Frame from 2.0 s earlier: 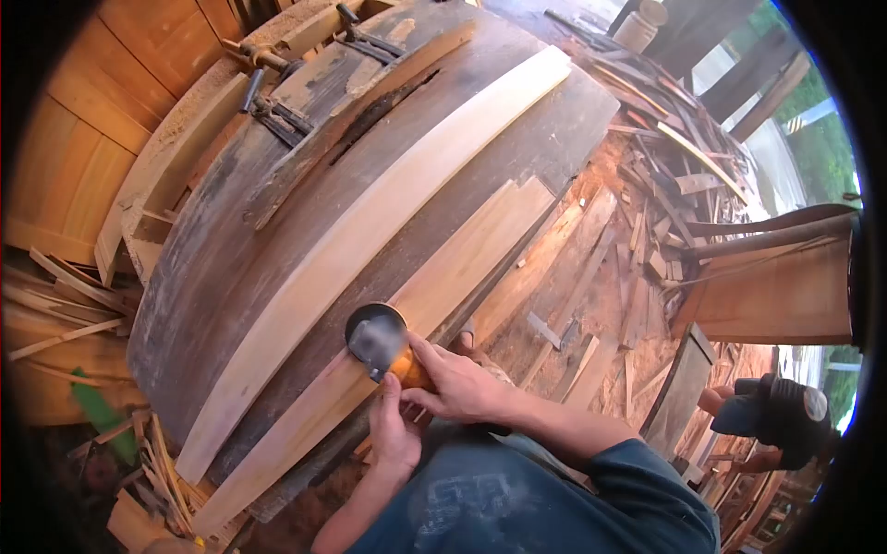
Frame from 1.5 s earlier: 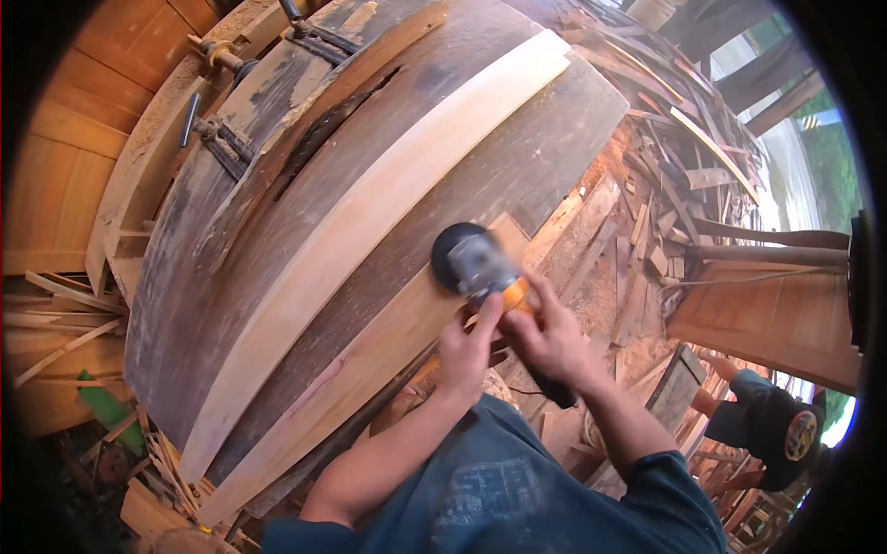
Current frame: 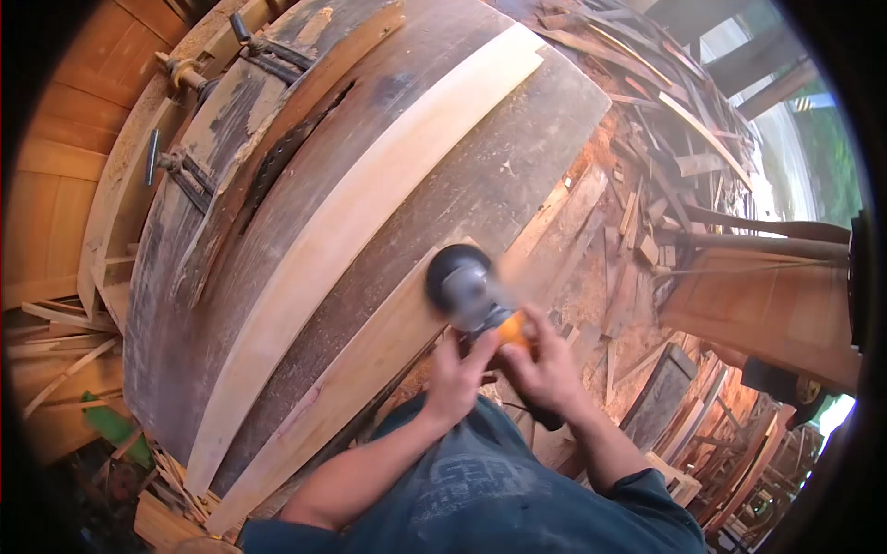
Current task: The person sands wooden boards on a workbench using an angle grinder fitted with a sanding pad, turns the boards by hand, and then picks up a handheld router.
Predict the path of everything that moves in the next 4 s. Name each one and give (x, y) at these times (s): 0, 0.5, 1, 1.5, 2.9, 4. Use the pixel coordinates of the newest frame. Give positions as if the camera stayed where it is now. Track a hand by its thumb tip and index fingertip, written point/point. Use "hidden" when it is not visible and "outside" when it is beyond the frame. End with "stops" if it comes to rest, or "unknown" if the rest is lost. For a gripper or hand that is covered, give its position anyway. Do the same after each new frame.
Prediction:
orange angle grinder with sanding pad: (491, 319) (515, 309) (511, 315) (406, 366) (301, 457) (361, 442)
long pale wooden board with notched ends: (363, 360) (363, 360) (363, 360) (363, 360) (340, 383) (353, 382)
left hand: (490, 332)/(486, 324) (519, 329)/(507, 325) (512, 336)/(501, 319) (406, 389)/(421, 379) (235, 476)/(235, 469) (241, 477)/(240, 471)
right hand: (503, 349)/(517, 301) (524, 342)/(538, 299) (524, 344)/(534, 299) (420, 405)/(434, 349) (318, 483)/(318, 452) (361, 469)/(387, 445)

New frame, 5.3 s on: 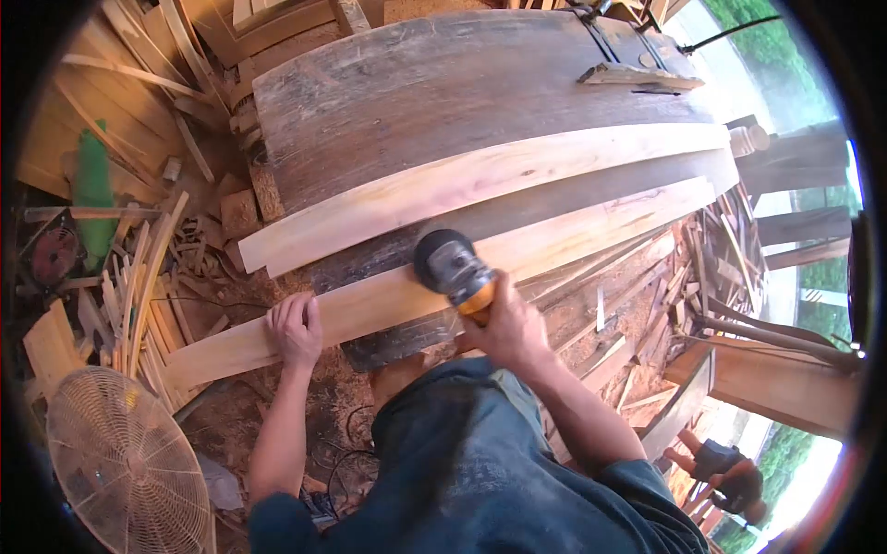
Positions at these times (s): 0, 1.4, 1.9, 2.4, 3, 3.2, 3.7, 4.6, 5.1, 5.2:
orange angle grinder with sanding pad: (466, 281) (475, 306) (490, 301) (459, 319) (656, 255) (651, 243) (541, 267) (484, 284) (396, 316) (373, 320)
long pale wooden board with notched ends: (485, 263) (484, 271) (443, 282) (470, 272) (510, 257) (514, 250) (547, 241) stops
left hand: (313, 301)/(308, 296) (296, 268)/(255, 236) (263, 307)/(257, 306) (261, 311)/(259, 323) (301, 355)/(277, 310) (367, 336)/(351, 283) (400, 324)/(400, 320) (486, 289)/(490, 298) (392, 328)/(405, 330) (369, 334)/(385, 332)
right hand: (468, 313)/(498, 274) (469, 344)/(509, 314) (481, 327)/(515, 299) (455, 354)/(491, 314) (643, 262)/(660, 257) (643, 253)/(660, 242) (536, 297)/(565, 265) (493, 310)/(509, 272) (403, 349)/(420, 304) (381, 354)/(396, 306)

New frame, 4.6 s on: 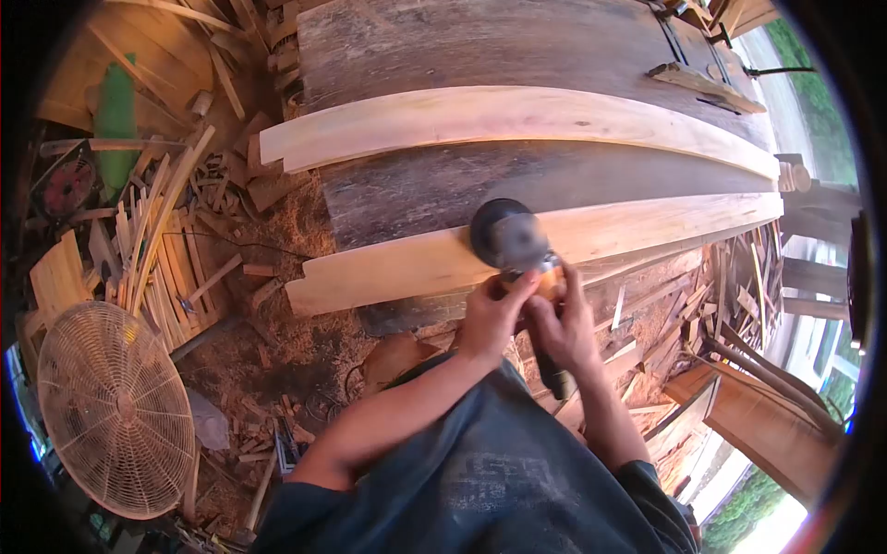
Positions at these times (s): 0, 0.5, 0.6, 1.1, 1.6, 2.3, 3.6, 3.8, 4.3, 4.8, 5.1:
orange angle grinder with sanding pad: (528, 266) (427, 285) (400, 286) (331, 303) (311, 322) (312, 306) (676, 248) (636, 256) (300, 328) (548, 289) (434, 307)
long pale wooden board with notched ends: (582, 233) (582, 233) (582, 233) (582, 233) (582, 233) (582, 233) (609, 232) (553, 240) (491, 258) (549, 248) (579, 253)
left hand: (531, 272)/(531, 282) (421, 298)/(433, 301) (394, 301)/(410, 300) (328, 319)/(347, 314) (304, 341)/(322, 331) (304, 322)/(332, 313) (297, 257)/(314, 267) (288, 256)/(314, 261) (210, 261)/(237, 251) (300, 244)/(321, 258) (302, 244)/(319, 256)
right hand: (533, 297)/(555, 258) (428, 323)/(455, 276) (403, 325)/(429, 274) (334, 340)/(353, 292) (323, 361)/(337, 316) (326, 349)/(345, 291) (665, 248)/(690, 251) (619, 262)/(649, 263) (315, 369)/(329, 317) (521, 312)/(561, 294) (422, 349)/(469, 312)

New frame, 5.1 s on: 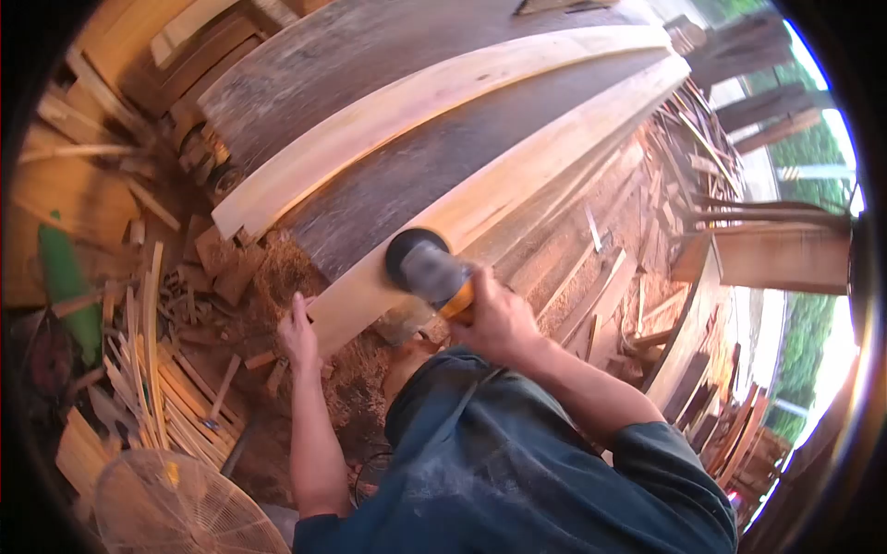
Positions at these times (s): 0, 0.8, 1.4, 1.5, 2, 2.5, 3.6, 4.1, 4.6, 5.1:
orange angle grinder with sanding pad: (439, 280) (558, 194) (383, 325) (435, 283) (617, 154) (461, 224) (361, 308) (430, 238) (605, 127) (688, 139)
long pale wooden board with notched ends: (534, 166) (479, 200) (513, 172) (522, 167) (557, 134) (570, 131) (481, 198) (510, 163) (570, 133) (597, 111)
left hand: (294, 293)/(314, 299) (270, 303)/(295, 298) (248, 316)/(275, 309) (268, 307)/(298, 305) (293, 291)/(315, 303) (287, 301)/(311, 308) (267, 376)/(286, 355) (284, 309)/(305, 313) (299, 297)/(313, 309) (404, 255)/(389, 243)
right hand: (449, 322)/(471, 268) (553, 214)/(575, 195) (410, 363)/(416, 302) (452, 323)/(465, 266) (609, 159)/(629, 152) (486, 266)/(494, 214) (389, 346)/(382, 289) (448, 274)/(459, 222) (604, 141)/(624, 128) (684, 137)/(681, 142)

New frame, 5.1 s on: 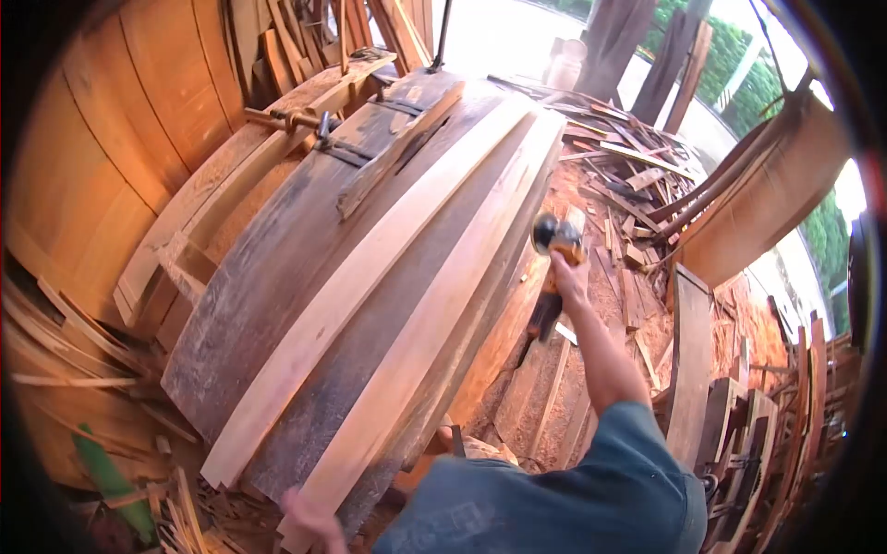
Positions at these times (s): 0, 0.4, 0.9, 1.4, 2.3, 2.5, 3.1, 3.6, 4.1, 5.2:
orange angle grinder with sanding pad: (561, 245) (546, 405) (570, 492) (553, 492) outside outside outside outside outside outside
long pale wooden board with notched ends: (450, 284) outside stops
left hand: (313, 497)/(301, 491) (496, 468)/(509, 451) (524, 518)/(518, 512) (549, 482)/(542, 480) outside outside outside outside outside outside
right hand: (552, 250)/(558, 251) (535, 390)/(538, 390) (548, 485)/(557, 483) outside outside outside outside outside outside outside

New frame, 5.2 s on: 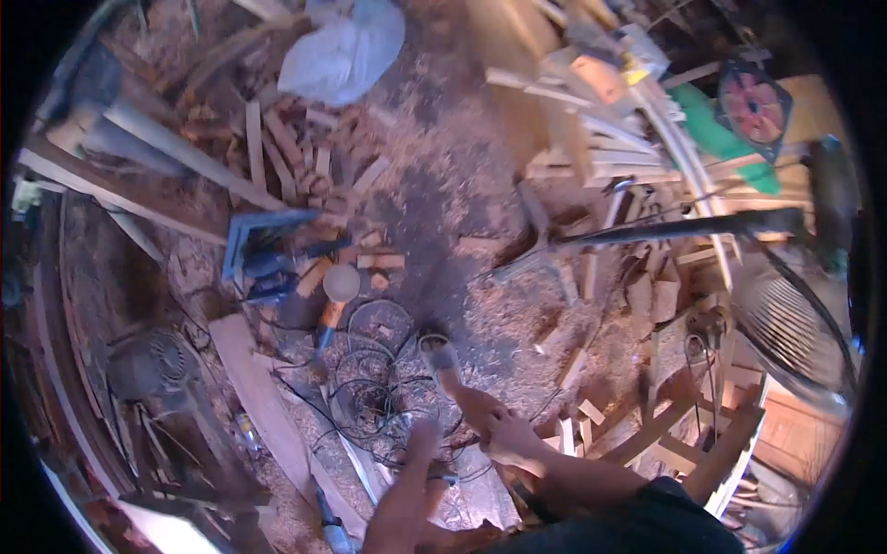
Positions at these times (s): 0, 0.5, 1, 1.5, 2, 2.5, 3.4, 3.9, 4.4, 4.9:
teal handheld router with square base: hidden hidden hidden hidden hidden hidden (714, 154) (666, 142) (736, 180) (761, 286)
left hand: (439, 428)/(432, 429) outside/(362, 551) outside (474, 550)/(467, 539) (558, 473)/(547, 468) (652, 394)/(638, 389) (717, 188)/(710, 192) (669, 142)/(658, 127) (729, 194)/(726, 176) (749, 291)/(750, 275)
right hand: (482, 445)/(485, 420) (548, 512)/(551, 507) (568, 530)/(567, 527) (642, 443)/(638, 433) (641, 488)/(632, 485) (742, 430)/(734, 425) (746, 406)/(739, 404) (746, 361)/(741, 365) (754, 374)/(749, 377) (728, 438)/(717, 442)

